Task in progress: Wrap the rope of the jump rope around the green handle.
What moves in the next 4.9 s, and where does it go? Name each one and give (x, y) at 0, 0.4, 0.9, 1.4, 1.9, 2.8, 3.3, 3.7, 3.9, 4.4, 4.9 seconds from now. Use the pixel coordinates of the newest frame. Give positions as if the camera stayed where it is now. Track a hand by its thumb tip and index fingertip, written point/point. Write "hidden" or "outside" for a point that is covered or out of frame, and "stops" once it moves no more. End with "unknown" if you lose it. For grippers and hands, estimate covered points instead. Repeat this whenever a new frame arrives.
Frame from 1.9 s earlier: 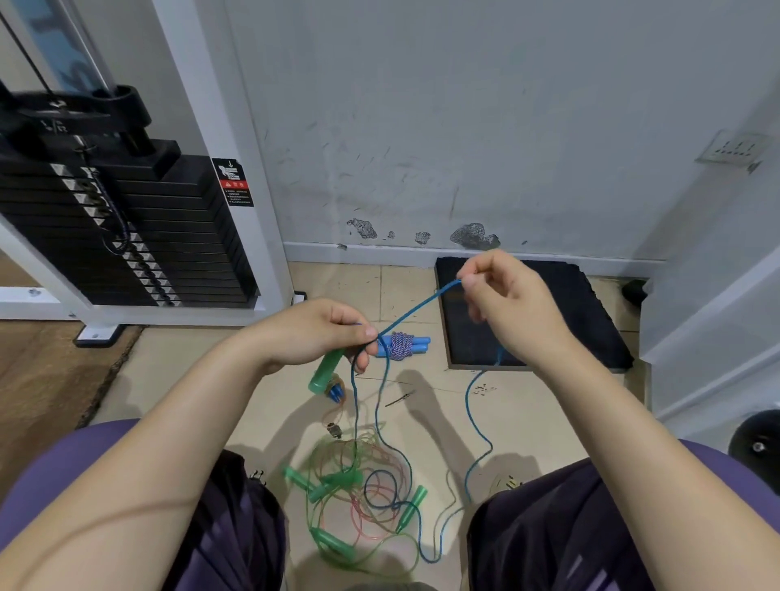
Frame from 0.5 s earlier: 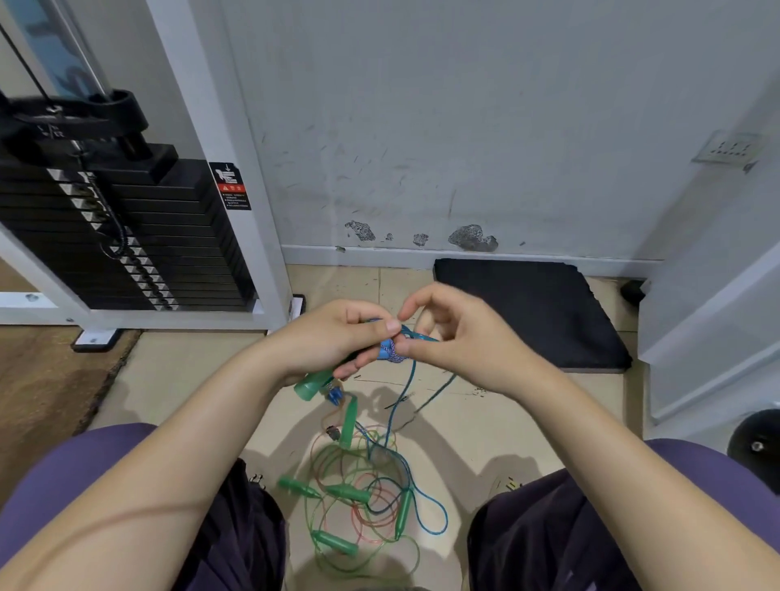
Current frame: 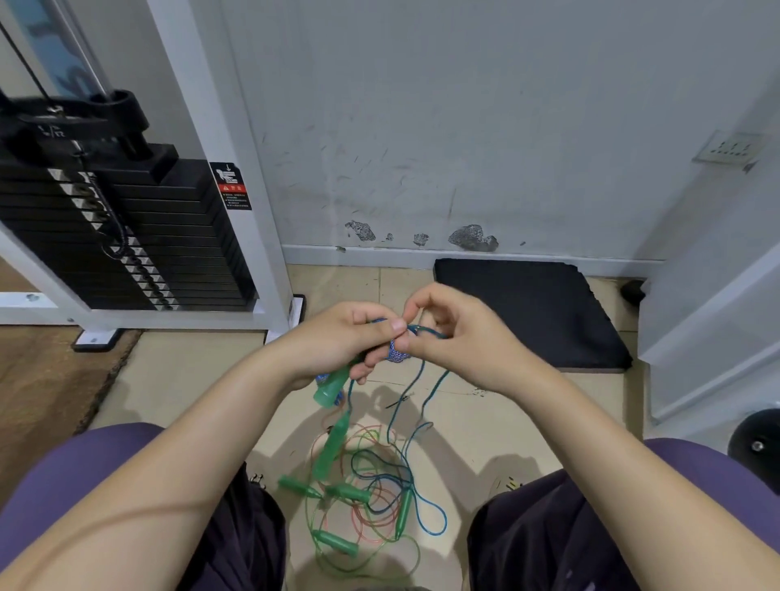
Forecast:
blue jump rope with green handles: (345, 370) (342, 362) (350, 363) (377, 343) (391, 347) (389, 340) (407, 361) (409, 340) (411, 350) (411, 337) (401, 290)
left hand: (404, 324)/(402, 347) (392, 314)/(392, 338) (409, 361)/(411, 348) (402, 359)/(390, 362) (408, 372)/(385, 373) (405, 372)/(375, 361) (424, 353)/(409, 377) (417, 328)/(406, 346) (417, 339)/(402, 365) (402, 331)/(403, 348) (393, 300)/(397, 314)
right hand: (396, 344)/(411, 324) (439, 293)/(452, 279) (421, 310)/(432, 308) (427, 335)/(437, 328) (414, 328)/(425, 333) (405, 336)/(405, 338) (397, 329)/(418, 321) (409, 307)/(416, 331) (412, 304)/(425, 336) (409, 327)/(419, 322) (404, 343)/(397, 307)

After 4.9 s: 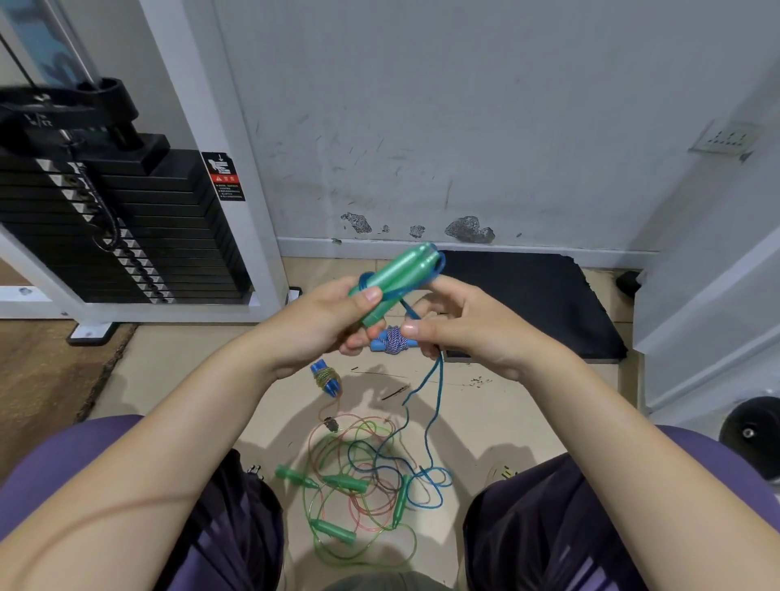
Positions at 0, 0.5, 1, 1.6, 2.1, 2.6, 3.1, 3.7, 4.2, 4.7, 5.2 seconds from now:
blue jump rope with green handles: (395, 279) (370, 249) (377, 261) (413, 322) (413, 344) (399, 365) (407, 358) (403, 307) (372, 284) (403, 350) (402, 356)
left hand: (387, 289)/(391, 304) (357, 258)/(354, 272) (361, 262)/(352, 267) (402, 320)/(388, 314) (407, 345)/(395, 337) (406, 366)/(383, 397) (407, 370)/(391, 383) (394, 323)/(388, 337) (374, 289)/(365, 314) (401, 357)/(374, 378) (398, 362)/(378, 379)
right hand: (398, 332)/(391, 297) (403, 306)/(394, 328) (392, 305)/(382, 303) (423, 277)/(427, 295) (398, 301)/(406, 320) (379, 322)/(390, 338) (387, 322)/(397, 341) (399, 301)/(392, 314) (389, 314)/(403, 335) (393, 327)/(409, 331) (390, 338)/(415, 333)

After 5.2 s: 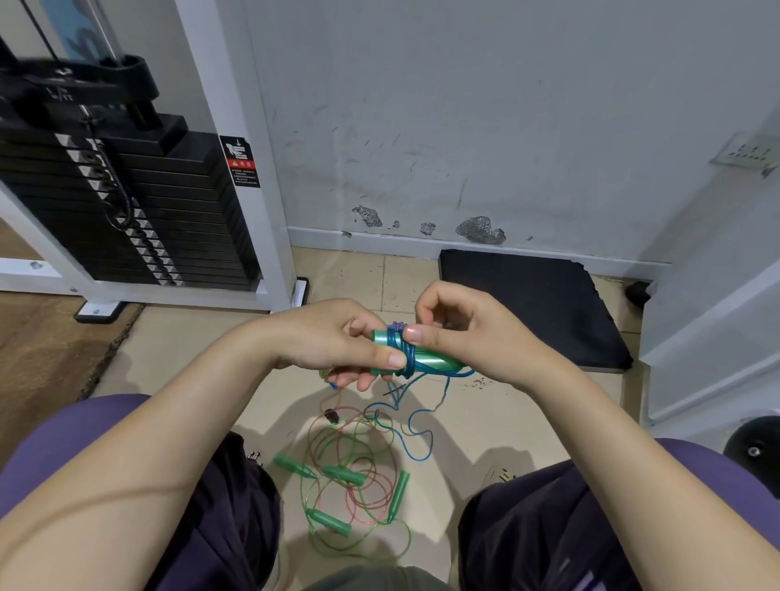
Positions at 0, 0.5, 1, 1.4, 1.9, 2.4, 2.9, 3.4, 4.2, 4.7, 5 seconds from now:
blue jump rope with green handles: (414, 352) (420, 299) (382, 258) (423, 330) (428, 342) (427, 340) (425, 349) (422, 343) (423, 336) (381, 257) (408, 331)
left hand: (411, 358)/(389, 374) (408, 311)/(405, 333) (379, 264)/(373, 292) (417, 336)/(401, 359) (428, 361)/(405, 371) (432, 348)/(409, 366) (441, 355)/(405, 376) (429, 351)/(406, 364) (423, 366)/(410, 383) (394, 273)/(386, 306) (415, 354)/(387, 374)
right hand: (403, 334)/(428, 330) (430, 291)/(407, 297) (398, 314)/(412, 333) (430, 295)/(431, 304) (413, 307)/(428, 319) (413, 306)/(429, 320) (409, 307)/(426, 325) (410, 306)/(420, 324) (428, 315)/(420, 324) (425, 297)/(445, 325) (427, 294)/(438, 312)

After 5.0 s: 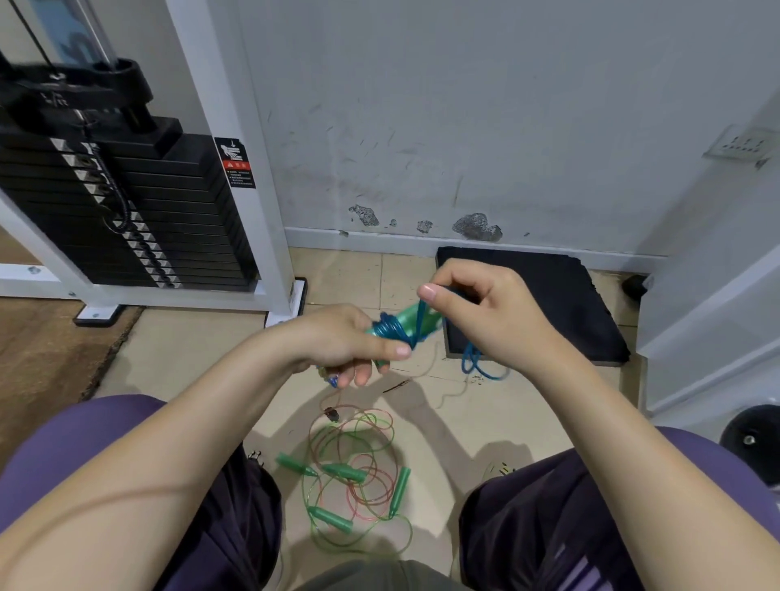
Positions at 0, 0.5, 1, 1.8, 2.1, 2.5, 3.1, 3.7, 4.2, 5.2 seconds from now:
blue jump rope with green handles: (403, 327) (418, 363) (411, 316) (390, 258) (399, 278) (396, 285) (395, 267) (398, 311) (412, 332) (375, 264)
left hand: (411, 350)/(383, 370) (419, 389)/(388, 394) (413, 344)/(391, 357) (400, 272)/(391, 305) (409, 301)/(401, 324) (385, 259)/(409, 262) (396, 270)/(399, 274) (409, 322)/(404, 309) (431, 337)/(426, 328) (379, 269)/(373, 254)
right hand: (421, 290)/(432, 307) (397, 324)/(408, 320) (410, 297)/(409, 305) (424, 293)/(412, 317) (414, 289)/(403, 305) (405, 296)/(398, 295) (413, 289)/(397, 292) (419, 287)/(435, 311) (411, 296)/(414, 309) (416, 301)/(417, 317)

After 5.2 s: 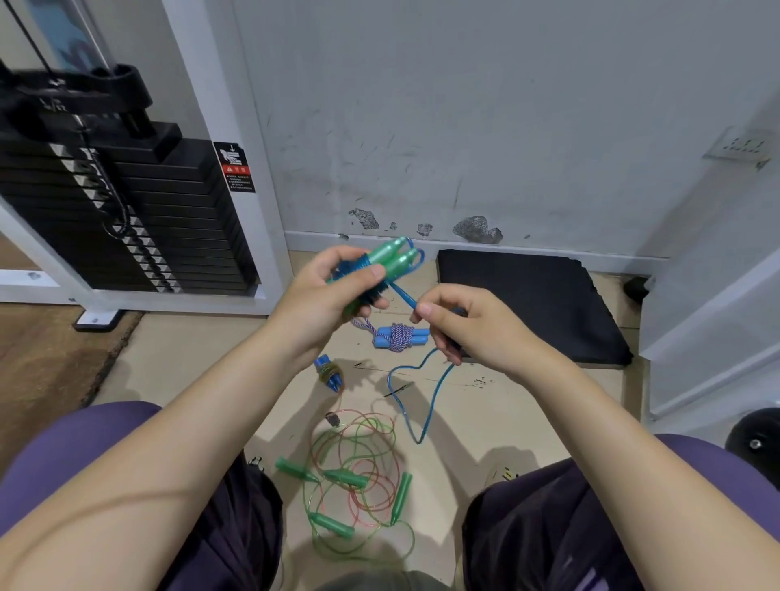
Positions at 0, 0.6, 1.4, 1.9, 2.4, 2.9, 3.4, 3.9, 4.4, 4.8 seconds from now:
blue jump rope with green handles: (375, 268) (402, 296) (399, 316) (406, 332) (403, 316) (408, 328) (381, 284) (385, 309) (400, 331) (399, 335)
left hand: (379, 273)/(373, 258) (412, 297)/(404, 281) (408, 322)/(407, 313) (426, 346)/(422, 331) (417, 330)/(419, 264) (422, 339)/(436, 285) (386, 270)/(392, 266) (401, 306)/(400, 289) (422, 344)/(426, 326) (417, 352)/(420, 326)
right hand: (417, 305)/(418, 321) (409, 331)/(396, 296) (420, 307)/(421, 311) (413, 319)/(438, 304) (425, 295)/(426, 301) (425, 298)/(433, 314) (411, 312)/(401, 328) (414, 305)/(414, 319) (414, 316)/(428, 316) (420, 317)/(430, 299)

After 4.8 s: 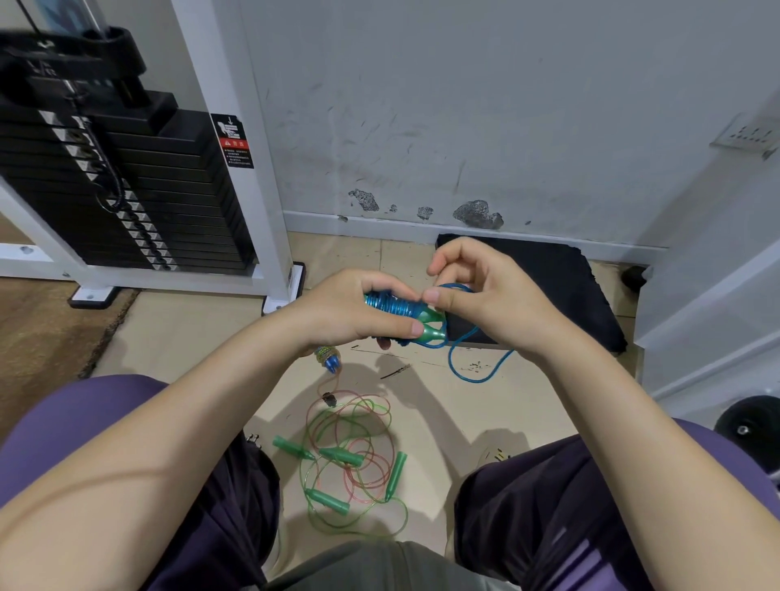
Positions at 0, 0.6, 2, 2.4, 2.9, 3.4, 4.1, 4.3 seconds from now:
blue jump rope with green handles: (400, 314) (372, 247) (414, 318) (411, 320) (396, 283) (368, 243) (406, 323) (402, 322)
left hand: (418, 332)/(420, 307) (375, 235)/(377, 225) (426, 332)/(437, 299) (425, 340)/(433, 274) (412, 293)/(424, 254) (376, 237)/(372, 218) (427, 342)/(420, 313) (435, 312)/(416, 304)
right hand: (421, 296)/(432, 279) (419, 279)/(409, 300) (425, 294)/(459, 282) (417, 296)/(449, 287) (443, 250)/(413, 266) (409, 288)/(405, 317) (418, 281)/(421, 297) (417, 278)/(422, 293)

